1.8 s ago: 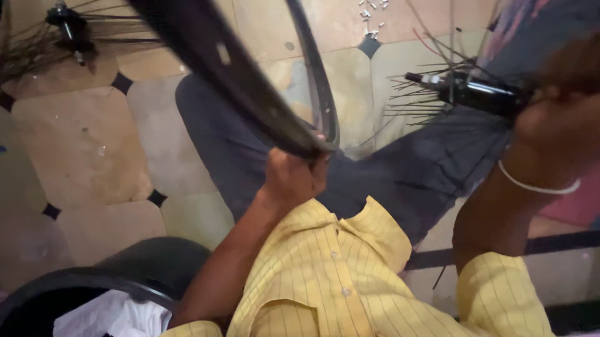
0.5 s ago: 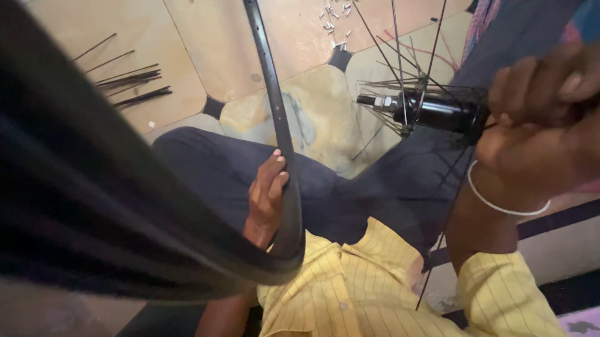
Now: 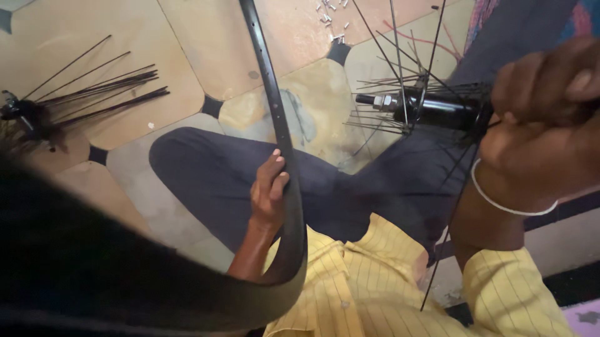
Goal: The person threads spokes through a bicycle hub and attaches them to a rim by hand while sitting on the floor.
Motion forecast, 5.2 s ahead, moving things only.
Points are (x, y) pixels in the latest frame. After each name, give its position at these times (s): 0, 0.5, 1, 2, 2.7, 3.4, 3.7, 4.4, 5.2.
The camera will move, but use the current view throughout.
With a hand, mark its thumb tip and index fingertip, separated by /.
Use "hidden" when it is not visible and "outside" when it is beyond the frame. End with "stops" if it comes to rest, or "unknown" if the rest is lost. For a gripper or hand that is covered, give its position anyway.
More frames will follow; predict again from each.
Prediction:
black bicycle rim: (286, 253) (272, 246) (269, 215) (288, 186) outside outside (255, 29) hidden hidden
black hub with spokes: (441, 109) (440, 111) (441, 112) (431, 113) (484, 106) (465, 114) (425, 103) (401, 113) (397, 81)
left hand: (289, 174)/(283, 174) (289, 168)/(280, 168) (282, 170)/(270, 168) (283, 165)/(282, 150) unknown
right hand: outside/(557, 114) (598, 93)/(552, 126) (579, 107)/(543, 139) (572, 97)/(530, 131) outside/(574, 3) outside/(469, 21) outside/(405, 11) outside/(385, 29) outside/(366, 3)

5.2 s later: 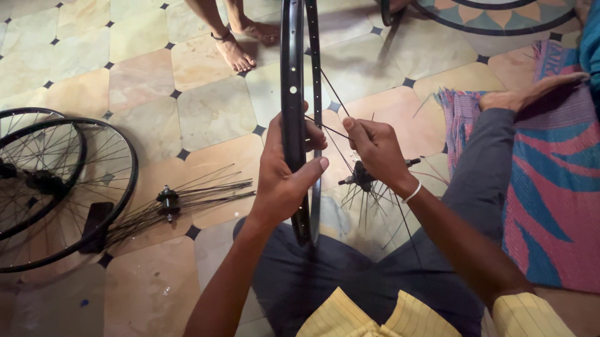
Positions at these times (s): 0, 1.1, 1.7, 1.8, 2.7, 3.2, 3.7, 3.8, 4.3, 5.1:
black bicycle rim: (295, 122) (301, 124) (297, 117) (297, 118) (295, 104) (286, 109) (295, 119) (291, 120) (288, 121) (290, 130)
black hub with spokes: (372, 174) (364, 163) (331, 171) (329, 173) (329, 153) (318, 153) (313, 165) (311, 167) stops
left hand: (325, 161)/(305, 106) (329, 173)/(311, 119) (306, 118)/(320, 102) (302, 115)/(320, 102) (298, 120)/(313, 105) (294, 122)/(305, 95) (305, 135)/(315, 103) (302, 137)/(313, 104) (297, 133)/(313, 110) (298, 132)/(309, 105)
right hand: (348, 120)/(354, 147) (338, 112)/(343, 137) (321, 107)/(314, 144) (314, 112)/(306, 139) (368, 182)/(365, 175) (377, 126)/(381, 126) (284, 24)/(277, 11) (282, 31)/(277, 18) (276, 37)/(285, 28) (276, 44)/(283, 31)

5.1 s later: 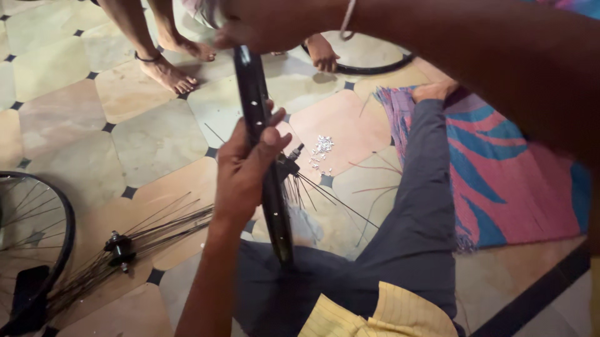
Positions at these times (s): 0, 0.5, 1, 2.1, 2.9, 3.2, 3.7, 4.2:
black bicycle rim: (260, 131) (255, 125) (250, 124) (266, 110) (253, 119) (267, 109) (271, 128) (271, 122)
black hub with spokes: (284, 167) (283, 165) (285, 163) (301, 160) (288, 159) (291, 160) (267, 203) (268, 205)
silver spoke nipple: hidden hidden (225, 38) (256, 61) (239, 55) (250, 22) (247, 40) (242, 37)
silver spoke nipple: hidden hidden hidden hidden hidden (321, 50) (258, 118) (257, 121)
left hand: (271, 131)/(273, 104) (268, 131)/(268, 103) (263, 132)/(265, 105) (280, 133)/(284, 109) (265, 128)/(271, 102) (280, 122)/(285, 101) (284, 124)/(293, 113) (282, 119)/(299, 120)
right hand: (225, 49)/(230, 36) (230, 47)/(245, 39) (338, 72)/(342, 82) (323, 165)/(323, 159) (331, 140)/(328, 137) (331, 44)/(330, 35) (264, 111)/(231, 73) (265, 107)/(239, 79)

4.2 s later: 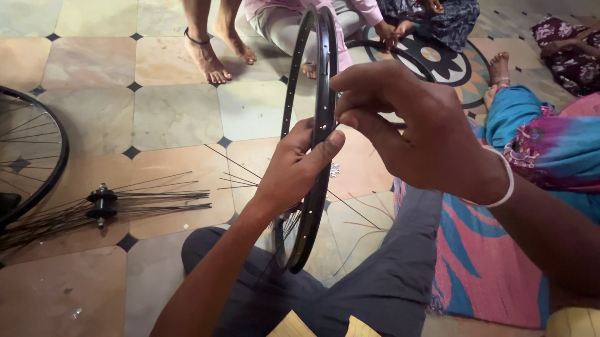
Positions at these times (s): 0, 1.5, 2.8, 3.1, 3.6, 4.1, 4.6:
black bicycle rim: (322, 136) (328, 138) (323, 138) (312, 145) (281, 155) (274, 152) (277, 151)
black hub with spokes: (292, 208) (292, 214) (293, 219) (298, 190) (304, 158) (320, 144) (318, 142)
silver spoke nipple: (337, 124) (332, 133) hidden (323, 129) (301, 115) (276, 98) (270, 88)
left hand: (338, 135)/(341, 144) (345, 144)/(350, 134) (341, 147)/(343, 130) (334, 142)/(330, 149) (307, 96)/(291, 92) (305, 203)/(260, 162) (310, 185)/(274, 151)
right hand: (345, 116)/(343, 85) (341, 133)/(351, 115) (333, 109)/(358, 97) (338, 74)/(349, 65) (295, 192)/(296, 175) (274, 189)/(287, 162) (261, 171)/(268, 175)

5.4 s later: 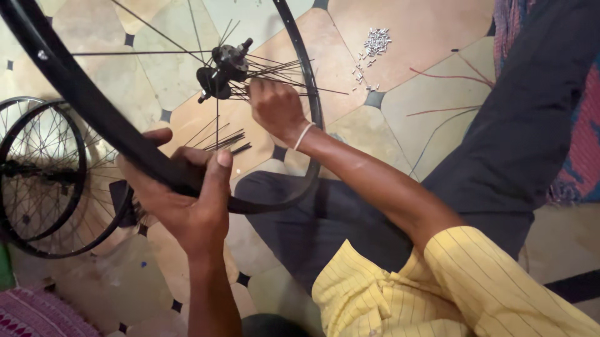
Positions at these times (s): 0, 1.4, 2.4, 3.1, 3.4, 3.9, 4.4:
black bicycle rim: (131, 145) (167, 91) (139, 94) (158, 100) (163, 95) (147, 76) (116, 109)
black hub with spokes: (223, 72) (236, 42) (212, 27) (206, 46) (207, 42) (204, 41) (205, 78)
left hand: (223, 148)/(160, 134) (211, 67)/(162, 52) (176, 65)/(126, 51) (222, 105)/(166, 64) (226, 106)/(176, 79) (234, 127)/(187, 82) (200, 146)/(147, 125)
right hand: (255, 91)/(259, 89) (284, 74)/(282, 64) (275, 91)/(275, 80) (210, 63)/(211, 70) (209, 63)/(216, 63) (217, 65)/(217, 62) unknown

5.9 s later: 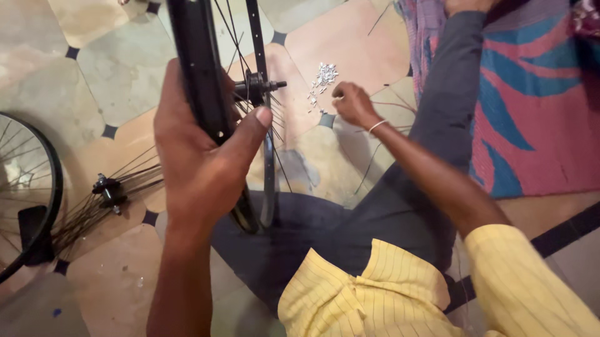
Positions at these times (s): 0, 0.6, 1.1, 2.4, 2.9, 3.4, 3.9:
black bicycle rim: (214, 112) (301, 82) (191, 69) (255, 91) (259, 94) (256, 94) (234, 113)
black hub with spokes: (249, 89) (250, 99) (243, 75) (207, 125) (213, 125) (214, 122) (264, 106)
silver spoke nipple: hidden hidden (286, 84) (223, 92) (215, 83) (207, 74) (200, 66)
left hand: (269, 108)/(227, 89) (252, 154)/(215, 141) (261, 142)/(222, 129) (297, 119)/(258, 83) (301, 121)/(268, 82) (301, 113)/(264, 75) (285, 104)/(245, 82)
right hand: (333, 98)/(334, 92) (277, 89)/(274, 66) (294, 100)/(292, 96) (248, 81)/(240, 70) (225, 102)/(260, 63) (230, 71)/(242, 52) (277, 103)/(278, 93)

